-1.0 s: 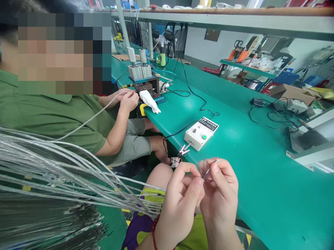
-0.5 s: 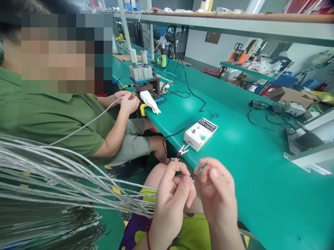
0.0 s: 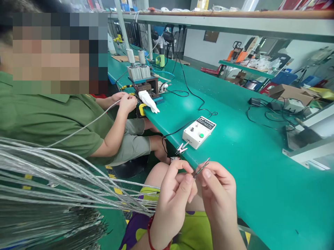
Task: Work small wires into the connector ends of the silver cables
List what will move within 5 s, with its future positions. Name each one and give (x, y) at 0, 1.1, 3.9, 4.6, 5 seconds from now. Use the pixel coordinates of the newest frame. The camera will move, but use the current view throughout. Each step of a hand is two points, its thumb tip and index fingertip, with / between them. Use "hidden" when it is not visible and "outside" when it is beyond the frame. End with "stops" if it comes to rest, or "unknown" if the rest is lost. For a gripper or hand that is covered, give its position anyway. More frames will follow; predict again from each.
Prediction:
silver cable with connector end: (195, 175) (198, 171) hidden (218, 180) (214, 173)
left hand: (189, 172)/(192, 176) (196, 175)/(203, 168) unknown

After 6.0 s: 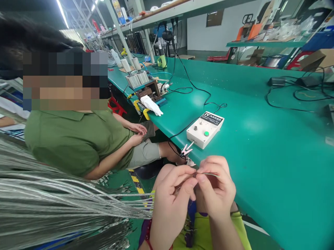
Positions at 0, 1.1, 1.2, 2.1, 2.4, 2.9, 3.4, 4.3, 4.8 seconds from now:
silver cable with connector end: (196, 174) (211, 188) (213, 189) (203, 176) (212, 185) (218, 200) (210, 199) (199, 191) (211, 198)
left hand: (193, 175)/(195, 174) (210, 186)/(212, 188) (206, 184)/(208, 187) (197, 175)/(197, 175) (210, 183)/(209, 186) (213, 192)/(211, 196) (203, 189)/(203, 195) (193, 186)/(193, 189) (206, 194)/(203, 198)
right hand: (197, 174)/(197, 173) (226, 167)/(228, 181) (236, 165)/(239, 177) (203, 179)/(201, 181) (218, 175)/(217, 189) (224, 204)/(220, 206) (223, 174)/(217, 178) (203, 186)/(203, 193) (220, 174)/(215, 181)

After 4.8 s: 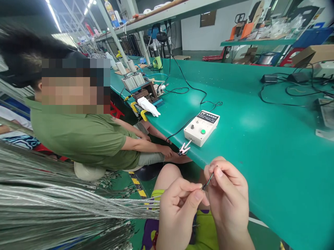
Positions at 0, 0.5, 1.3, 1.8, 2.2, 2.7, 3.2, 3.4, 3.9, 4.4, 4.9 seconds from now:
silver cable with connector end: (204, 187) (188, 174) (145, 143) (142, 144) (143, 145) (143, 146) (113, 145) stops
silver cable with connector end: hidden hidden hidden (181, 184) (184, 170) (184, 172) (180, 182) (186, 174) (182, 167) (187, 172) (191, 183)
left hand: (203, 188)/(201, 193) (183, 173)/(186, 171) (145, 139)/(145, 137) (143, 138)/(139, 139) (144, 138)/(138, 141) (144, 139)/(138, 143) (167, 163)/(166, 164) (187, 180)/(191, 183) (180, 170)/(182, 171) (186, 173)/(187, 173) (187, 178)/(188, 181)
right hand: (216, 168)/(212, 176) (232, 167)/(225, 171) (185, 197)/(184, 201) (187, 182)/(187, 186) (190, 168)/(188, 171) (191, 169)/(192, 170) (184, 177)/(184, 183) (187, 173)/(189, 182) (188, 163)/(180, 168) (194, 176)/(189, 179) (200, 184)/(197, 189)

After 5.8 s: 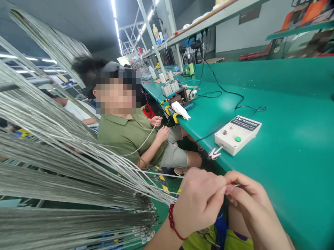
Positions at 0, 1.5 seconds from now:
silver cable with connector end: (226, 185) (190, 181)
left hand: (225, 189)/(228, 196) (191, 185)/(191, 184)
right hand: (223, 182)/(223, 192) (165, 196)/(171, 201)

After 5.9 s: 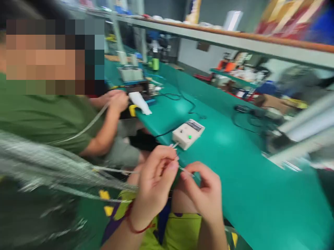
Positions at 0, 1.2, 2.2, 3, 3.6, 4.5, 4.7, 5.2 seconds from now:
silver cable with connector end: (178, 165) (187, 179) (195, 171) (194, 172) (187, 170) (183, 168) (181, 169) (182, 175)
left hand: (178, 159)/(180, 157) (188, 174)/(189, 183) (194, 175)/(196, 175) (187, 179)/(195, 175) (182, 175)/(190, 170) (182, 172)/(184, 169) (179, 172)/(182, 168) (184, 179)/(186, 174)
right hand: (179, 171)/(179, 177) (223, 167)/(221, 170) (197, 168)/(197, 174) (198, 168)/(196, 172) (190, 170)/(188, 173) (187, 165)/(186, 166) (184, 167)/(182, 166) (184, 174)/(183, 174)

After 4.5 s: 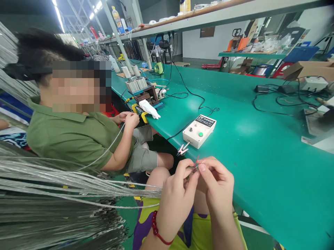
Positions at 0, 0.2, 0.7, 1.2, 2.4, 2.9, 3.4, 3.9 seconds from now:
silver cable with connector end: (196, 167) (194, 169) (196, 175) (203, 177) (193, 171) (207, 179) (193, 174) (193, 171)
left hand: (196, 172)/(198, 168) (193, 172)/(195, 167) (199, 178)/(201, 173) (202, 179)/(206, 186) (193, 173)/(198, 178) (201, 181)/(204, 195) (188, 179)/(196, 187) (189, 178)/(197, 180)
right hand: (200, 165)/(199, 166) (196, 167)/(195, 166) (197, 174)/(197, 174) (208, 164)/(207, 168) (199, 165)/(196, 171) (206, 170)/(205, 177) (192, 176)/(190, 178) (193, 171)/(191, 177)

